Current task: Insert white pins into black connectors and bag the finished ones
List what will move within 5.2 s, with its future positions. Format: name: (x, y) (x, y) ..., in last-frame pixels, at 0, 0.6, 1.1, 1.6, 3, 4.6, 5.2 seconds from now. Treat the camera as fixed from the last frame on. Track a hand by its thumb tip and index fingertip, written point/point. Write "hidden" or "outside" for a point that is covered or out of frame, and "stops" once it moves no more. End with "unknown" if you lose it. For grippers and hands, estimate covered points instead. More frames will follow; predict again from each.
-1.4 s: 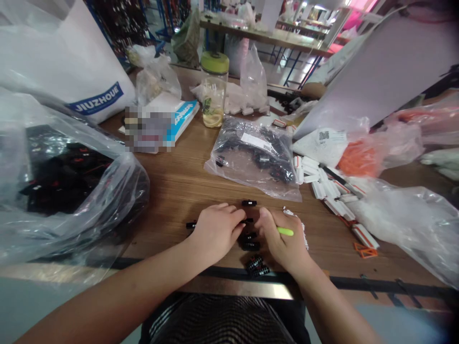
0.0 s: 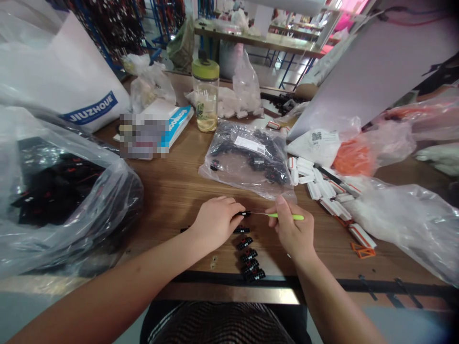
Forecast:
green-handled pick tool: (283, 216) (281, 217) (276, 216) (279, 217) (274, 222) hidden hidden
handful of pinned black connectors: (250, 263) (250, 263) (250, 263) (250, 263) (250, 263) (53, 156) hidden
handful of pinned black connectors: (183, 230) (183, 230) (183, 230) (183, 230) (183, 230) (183, 230) (200, 229)
left hand: (241, 216)/(242, 212) (240, 215)/(243, 212) (240, 216)/(244, 214) (241, 215)/(244, 213) (240, 217)/(242, 214) (90, 152)/(81, 152) (211, 241)/(211, 223)
right hand: (276, 198)/(265, 214) (273, 200)/(263, 216) (270, 198)/(260, 216) (273, 199)/(262, 215) (258, 205)/(253, 222) unknown

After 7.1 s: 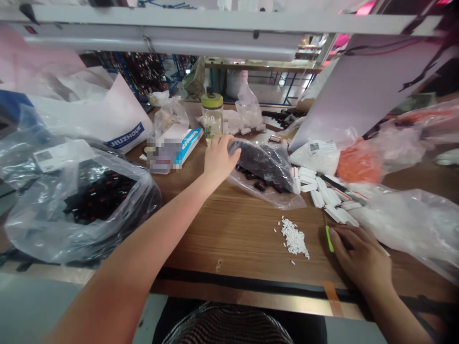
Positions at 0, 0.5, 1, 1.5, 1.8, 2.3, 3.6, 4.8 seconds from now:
green-handled pick tool: (329, 237) (332, 237) (317, 231) stops
black connector: hidden hidden hidden hidden hidden (261, 197) (260, 264) (261, 263)
left hand: (239, 149)/(238, 145) (272, 168)/(268, 159) (264, 189)/(263, 191) (258, 201)/(260, 198) (264, 201)/(267, 196) (259, 191)/(270, 193) (259, 265)/(264, 262) (257, 266)/(261, 263)
right hand: (331, 232)/(331, 231) (333, 231)/(332, 232) (334, 231)/(331, 231) (333, 231)/(331, 231) (334, 231)/(330, 231) (335, 231)/(331, 232) (321, 254)/(318, 260) (324, 250)/(317, 249)

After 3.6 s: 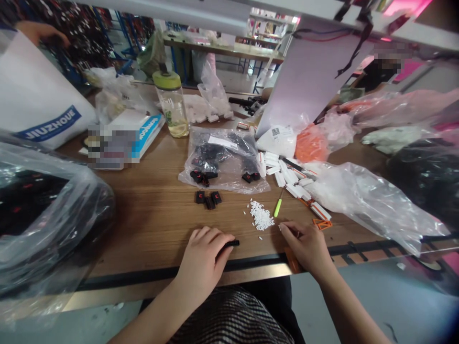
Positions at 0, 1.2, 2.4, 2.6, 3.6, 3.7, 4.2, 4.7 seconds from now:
right hand: (281, 225)/(279, 231) (283, 222)/(279, 222) (273, 224)/(273, 229) (246, 242)/(244, 247) (236, 252)/(228, 250) (234, 251)/(227, 251) (285, 223)/(286, 229) (278, 222)/(279, 226)

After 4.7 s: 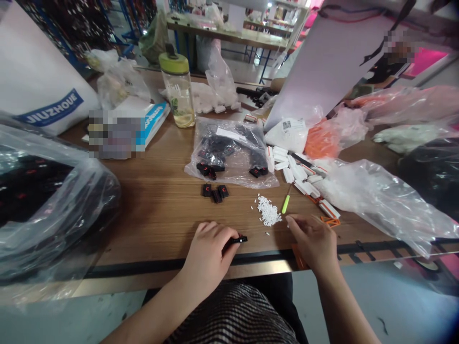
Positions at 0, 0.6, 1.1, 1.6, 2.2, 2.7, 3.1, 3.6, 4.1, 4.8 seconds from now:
black connector: (216, 196) (216, 196) (216, 196) (216, 196) (214, 193) (212, 214) (205, 230) (210, 221) (237, 219) (234, 222)
left hand: (234, 242)/(235, 242) (232, 242)/(234, 242) (231, 243)/(235, 241) (234, 243)/(235, 243) (207, 203)/(222, 201) (218, 211)/(219, 210) (211, 216)/(204, 213) (210, 225)/(214, 220) (234, 223)/(235, 220) (234, 224)/(237, 222)
right hand: (286, 218)/(286, 222) (239, 239)/(240, 246) (243, 245)/(238, 245) (273, 232)/(270, 232) (272, 233)/(271, 240) (274, 234)/(268, 237) (273, 234)/(267, 233) (274, 235)/(268, 235) (259, 226)/(256, 227) (244, 220)/(241, 224)

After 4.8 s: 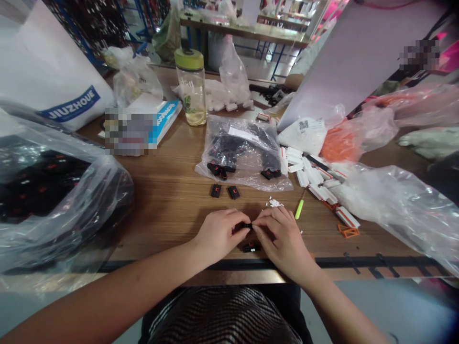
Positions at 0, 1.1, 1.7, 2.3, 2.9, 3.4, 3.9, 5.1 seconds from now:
black connector: (244, 226) (243, 226) (247, 226) (247, 226) (248, 227) (243, 227) (242, 227) (248, 234)
black connector: (233, 192) (233, 192) (233, 192) (233, 192) (233, 192) (233, 192) (233, 192) (239, 210)
left hand: (245, 228)/(247, 226) (243, 228)/(247, 225) (245, 228)/(246, 226) (245, 229)/(246, 226) (244, 230)/(246, 228) (244, 230)/(247, 229) (243, 230)/(247, 229) (237, 216)/(240, 209)
right hand: (256, 225)/(252, 229) (256, 230)/(248, 230) (302, 234)/(301, 235) (307, 233)/(303, 233) (266, 231)/(264, 233) (253, 227)/(249, 228) (255, 233)/(247, 234) (281, 210)/(273, 206)

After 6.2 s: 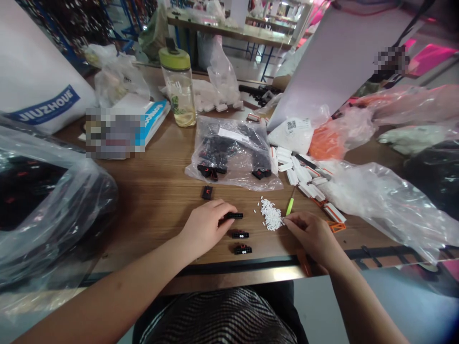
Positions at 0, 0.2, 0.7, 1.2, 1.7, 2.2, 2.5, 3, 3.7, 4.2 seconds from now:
right hand: (285, 220)/(285, 225) (288, 220)/(285, 222) (287, 219)/(287, 224) (286, 218)/(287, 222) (257, 223)/(257, 228) (244, 221)/(243, 228) (244, 225)/(240, 227) (288, 225)/(285, 226) (293, 219)/(293, 223) (294, 228)/(288, 227)

